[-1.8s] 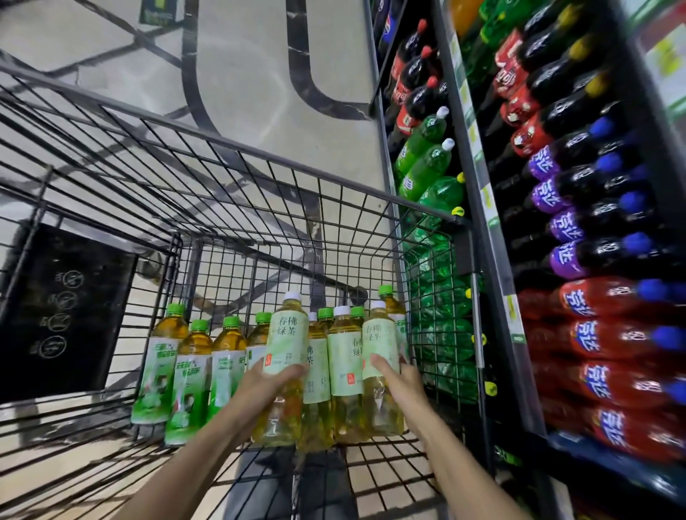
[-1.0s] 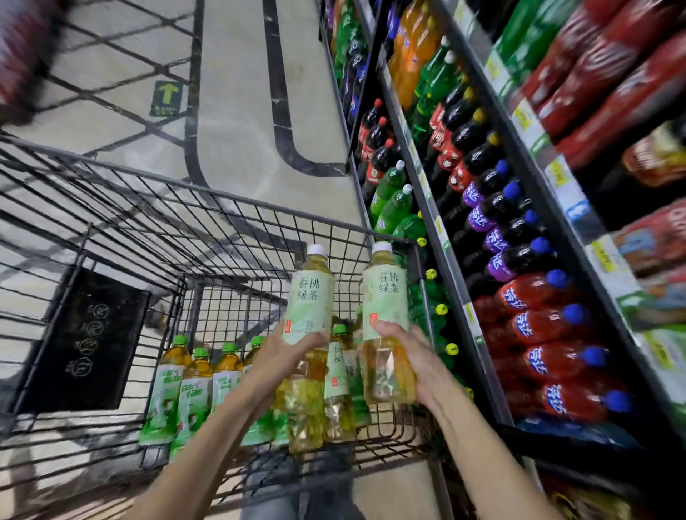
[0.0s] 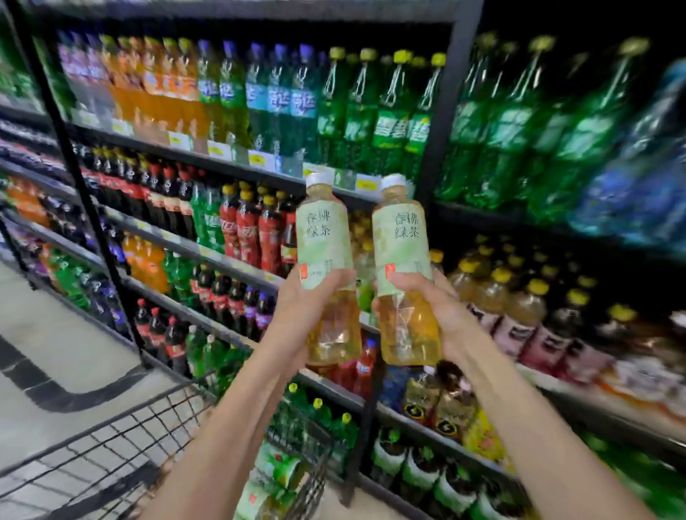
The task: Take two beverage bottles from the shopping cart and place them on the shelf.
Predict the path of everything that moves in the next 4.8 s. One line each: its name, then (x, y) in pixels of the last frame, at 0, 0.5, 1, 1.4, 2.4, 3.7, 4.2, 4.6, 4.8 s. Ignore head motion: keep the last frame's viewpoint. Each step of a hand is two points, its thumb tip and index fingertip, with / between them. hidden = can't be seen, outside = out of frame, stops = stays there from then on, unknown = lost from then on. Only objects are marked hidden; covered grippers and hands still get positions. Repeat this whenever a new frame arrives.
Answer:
white-capped peach green tea bottle: (326, 270) outside hidden hidden outside outside outside stops
left hand: (351, 273)/(346, 265) outside unknown
right hand: (384, 287)/(382, 269) outside unknown

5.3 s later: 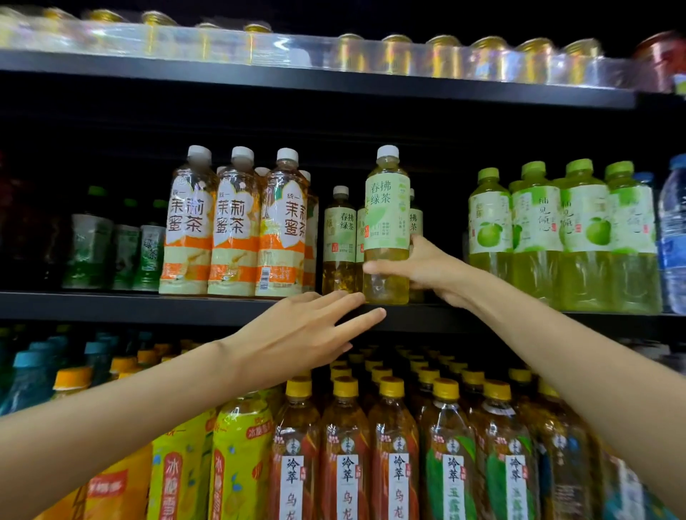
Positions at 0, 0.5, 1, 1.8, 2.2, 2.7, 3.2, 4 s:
white-capped peach green tea bottle: (387, 225) (358, 232) (342, 235) (361, 243) (361, 243) hidden hidden hidden
left hand: (352, 337)/(379, 304) (350, 349)/(379, 306) (349, 351)/(377, 305) (284, 353)/(281, 307) outside unknown
right hand: (360, 269)/(373, 248) (350, 278)/(366, 265) (339, 276)/(358, 265) (376, 276)/(364, 255) (132, 506)/(123, 444) unknown

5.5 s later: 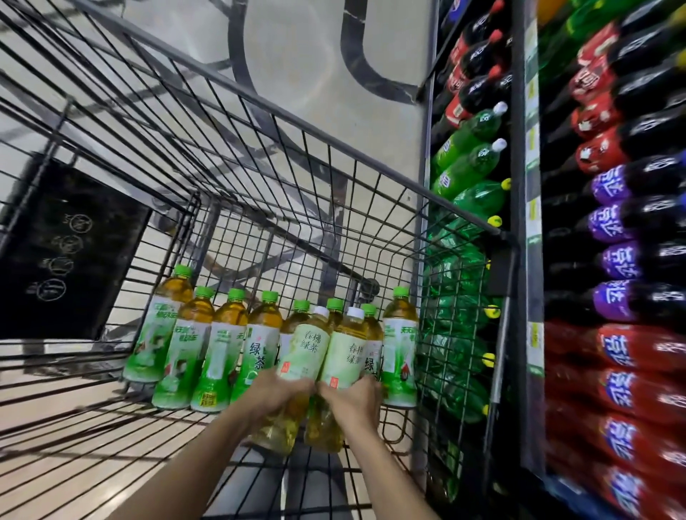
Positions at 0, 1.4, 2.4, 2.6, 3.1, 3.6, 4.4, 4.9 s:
white-capped peach green tea bottle: (294, 378) (312, 317) hidden hidden hidden hidden hidden hidden
white-capped peach green tea bottle: (339, 377) (393, 346) hidden hidden hidden hidden hidden hidden
left hand: (312, 389)/(306, 387) (332, 343)/(324, 324) unknown
right hand: (308, 384)/(344, 380) (366, 349)/(383, 330) unknown

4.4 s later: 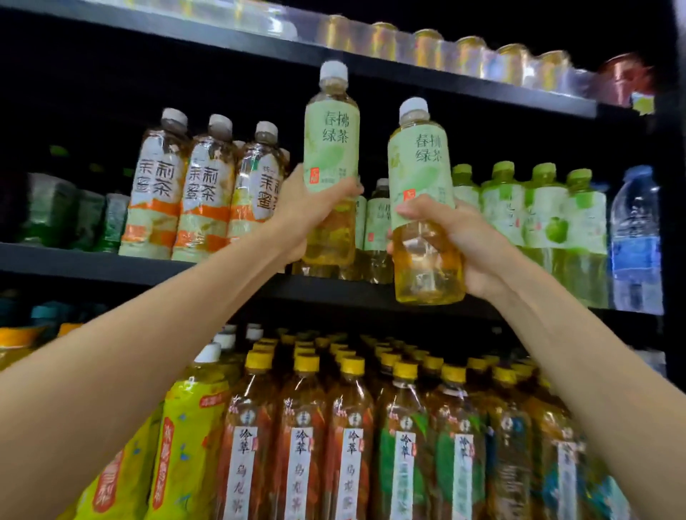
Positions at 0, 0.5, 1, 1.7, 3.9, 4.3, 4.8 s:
white-capped peach green tea bottle: (331, 166) (364, 214) (367, 219) (364, 223) (359, 220) stops
white-capped peach green tea bottle: (423, 202) (439, 207) (446, 211) (459, 213) (393, 226) stops
left hand: (364, 186)/(341, 170) (384, 226)/(371, 221) (385, 237)/(360, 228) (373, 249)/(342, 222) (340, 314)/(358, 281) (344, 323)/(361, 291) (319, 314)/(326, 276)
right hand: (392, 208)/(389, 198) (415, 197)/(410, 204) (425, 199)/(419, 206) (437, 207)/(428, 208) (386, 254)/(408, 232) (386, 255)/(399, 245) (412, 229)/(408, 221)

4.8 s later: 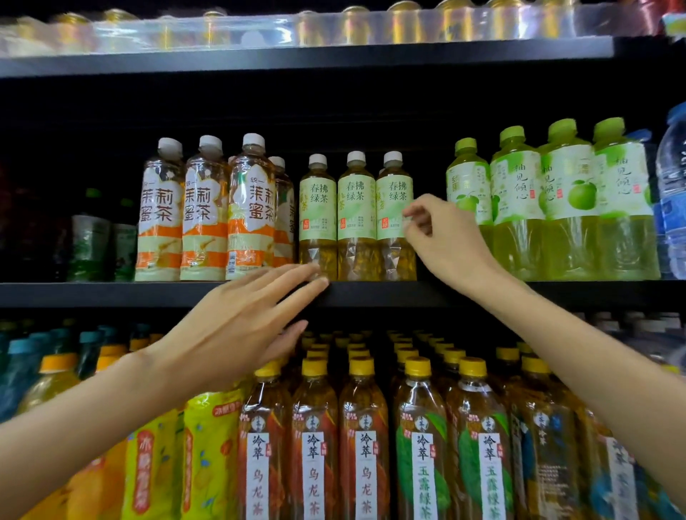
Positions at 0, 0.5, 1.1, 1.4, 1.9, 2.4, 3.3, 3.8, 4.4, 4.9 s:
left hand: (305, 320)/(316, 279) outside unknown
right hand: (405, 218)/(402, 210) (37, 451)/(56, 407) unknown

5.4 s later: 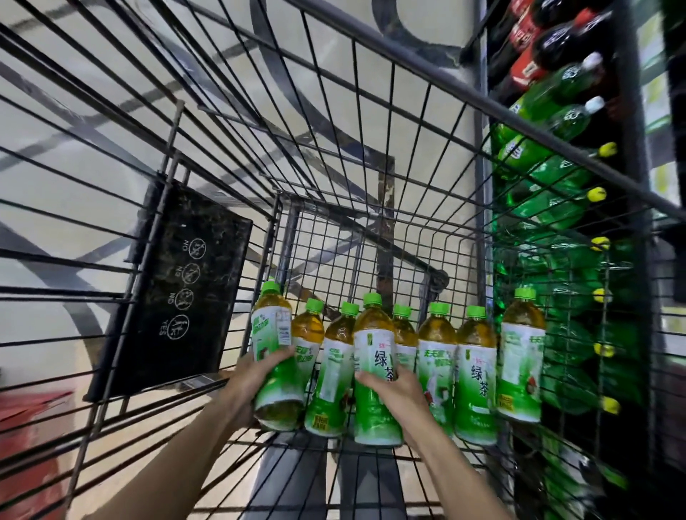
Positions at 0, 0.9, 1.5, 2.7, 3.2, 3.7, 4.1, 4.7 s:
green-capped green tea bottle: (274, 356) (312, 342) (323, 332) hidden hidden hidden hidden hidden
green-capped green tea bottle: (375, 370) (399, 379) (421, 366) hidden hidden hidden hidden hidden
left hand: (299, 354)/(294, 352) (340, 376)/(323, 357) (359, 365)/(339, 334) unknown
right hand: (349, 372)/(368, 364) (372, 388)/(380, 368) (403, 374)/(403, 338) unknown

